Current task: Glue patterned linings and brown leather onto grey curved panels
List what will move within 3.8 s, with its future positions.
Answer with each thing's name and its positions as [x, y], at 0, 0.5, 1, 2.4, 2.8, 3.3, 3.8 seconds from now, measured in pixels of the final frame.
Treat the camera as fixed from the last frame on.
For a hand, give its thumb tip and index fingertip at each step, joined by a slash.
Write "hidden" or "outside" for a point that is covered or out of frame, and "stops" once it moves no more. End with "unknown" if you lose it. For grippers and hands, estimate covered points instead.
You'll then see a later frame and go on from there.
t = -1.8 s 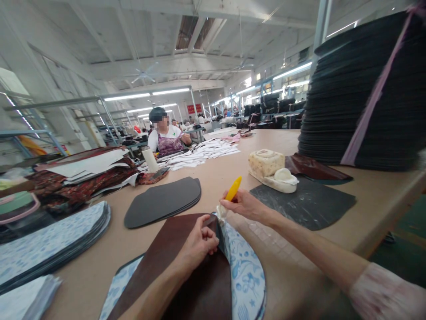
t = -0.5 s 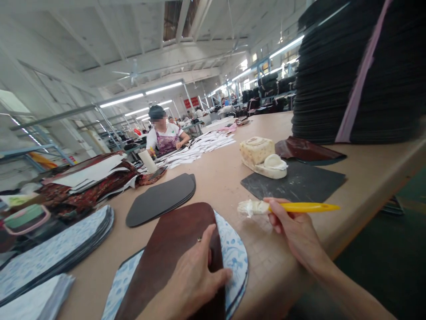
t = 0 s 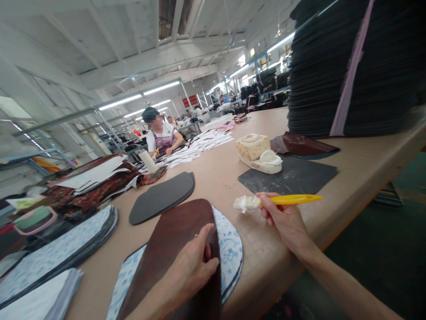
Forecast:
yellow-handled glue brush: [276, 201] [278, 201] [277, 201] [301, 270] [251, 294] [237, 219] [238, 313]
grey curved panel with brown leather face: [176, 258] [170, 275] [161, 262] [174, 279] [172, 285] [172, 282] [175, 285]
left hand: [214, 263]/[215, 230] outside/[215, 259] [177, 288]/[194, 245] [216, 283]/[218, 249] [210, 283]/[210, 244] [211, 286]/[210, 243] [210, 283]/[211, 240]
right hand: [261, 195]/[256, 197] [260, 196]/[257, 197] [260, 197]/[257, 197] [257, 263]/[253, 254] [227, 290]/[223, 284] [219, 229]/[225, 230] outside

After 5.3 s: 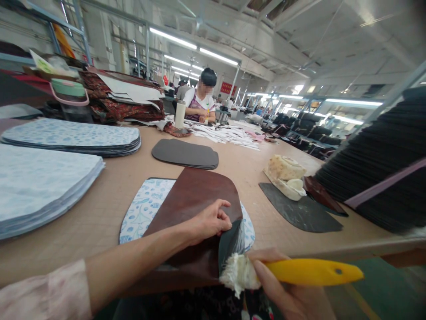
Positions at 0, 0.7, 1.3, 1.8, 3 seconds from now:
yellow-handled glue brush: hidden [279, 201] [320, 239] [241, 251] [259, 208]
left hand: [232, 229]/[233, 208] [233, 226]/[233, 207] [236, 302]/[246, 251] [183, 264]/[196, 262] [158, 208]/[163, 179]

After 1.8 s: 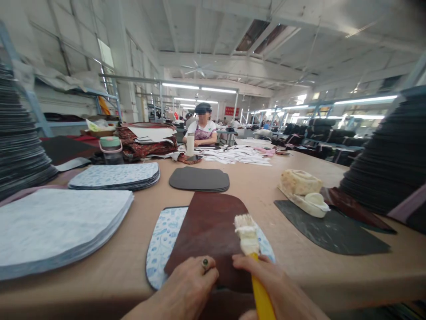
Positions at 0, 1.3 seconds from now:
yellow-handled glue brush: [256, 271] [274, 228]
left hand: [206, 289]/[217, 288] [179, 232]/[181, 206]
right hand: [249, 315]/[239, 265] [257, 229]/[258, 224]

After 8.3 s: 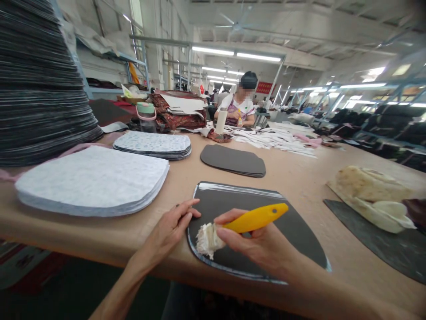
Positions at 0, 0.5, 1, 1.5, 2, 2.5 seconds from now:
yellow-handled glue brush: [243, 224] [383, 268] [270, 199] [214, 166] [259, 159] [280, 166]
left hand: [191, 213]/[199, 203] [197, 226]/[201, 201] [191, 232]/[199, 204] [190, 234]/[200, 207] [191, 232]/[199, 207] [163, 204]/[166, 193]
right hand: [222, 234]/[214, 232] [331, 262]/[327, 255] unknown

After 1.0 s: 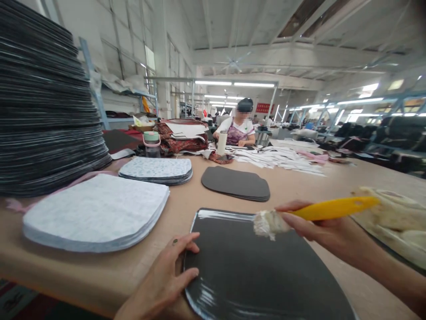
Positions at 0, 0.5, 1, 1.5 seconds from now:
yellow-handled glue brush: [273, 232] [214, 192] [260, 184] [282, 193]
left hand: [189, 271]/[199, 236] [188, 273]/[200, 240] [190, 271]/[199, 239] [160, 238]/[164, 224]

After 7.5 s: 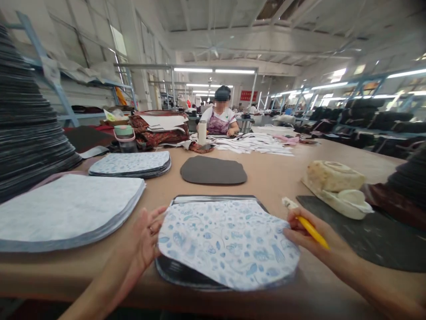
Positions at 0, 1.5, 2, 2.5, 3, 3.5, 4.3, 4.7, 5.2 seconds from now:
yellow-handled glue brush: [305, 223] hidden hidden [280, 195] [280, 201] [291, 212] [295, 217] [284, 211] [285, 210]
grey curved panel with brown leather face: [216, 242] [216, 242] [216, 242] [216, 242] [216, 242] [216, 242] [229, 265] [223, 247] [227, 241]
blue-patterned white lining sheet: [228, 242] [219, 221] [207, 217] [222, 224] [223, 229] [225, 231] [229, 242] [223, 226] [224, 224]
left hand: [153, 209]/[167, 209] [167, 220]/[166, 222] [198, 214]/[208, 188] [181, 197]/[182, 188] [181, 209]/[177, 193] [177, 228]/[173, 204] [179, 247]/[169, 219] [182, 220]/[174, 201] [179, 232]/[173, 210]

